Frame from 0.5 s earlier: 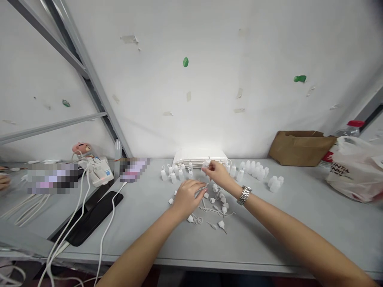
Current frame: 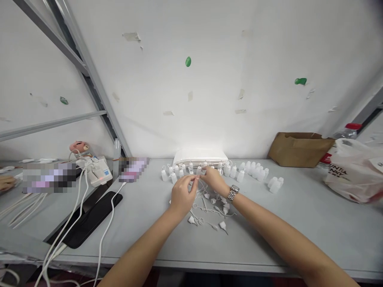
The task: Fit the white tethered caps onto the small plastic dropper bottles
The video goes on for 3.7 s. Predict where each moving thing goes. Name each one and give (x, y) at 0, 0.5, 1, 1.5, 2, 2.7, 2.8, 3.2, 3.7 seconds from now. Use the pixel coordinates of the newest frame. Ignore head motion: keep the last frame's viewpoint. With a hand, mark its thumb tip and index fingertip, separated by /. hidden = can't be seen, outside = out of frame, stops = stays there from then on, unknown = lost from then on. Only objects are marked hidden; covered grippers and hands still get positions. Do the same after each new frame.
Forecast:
small translucent dropper bottle: (275, 187) (275, 188) (274, 188) (274, 188) (275, 189) (274, 190) (274, 190) (248, 178) (222, 181)
white tethered needle cap: hidden hidden hidden hidden (210, 203) (208, 196) (208, 195) (209, 188) (212, 185)
left hand: (198, 180)/(201, 180) (202, 193)/(202, 187) (206, 203)/(205, 203) (206, 206)/(206, 207) (206, 199)/(209, 201) (205, 188)/(206, 189) (204, 185)/(206, 187) (201, 180)/(202, 181) (199, 177)/(199, 177)
right hand: (201, 175)/(201, 172) (274, 176)/(280, 176) (274, 186)/(280, 189) (271, 185)/(279, 189) (270, 186)/(277, 190) (269, 188)/(274, 192) (267, 189)/(273, 193) (245, 180)/(256, 186) (220, 185)/(228, 186)

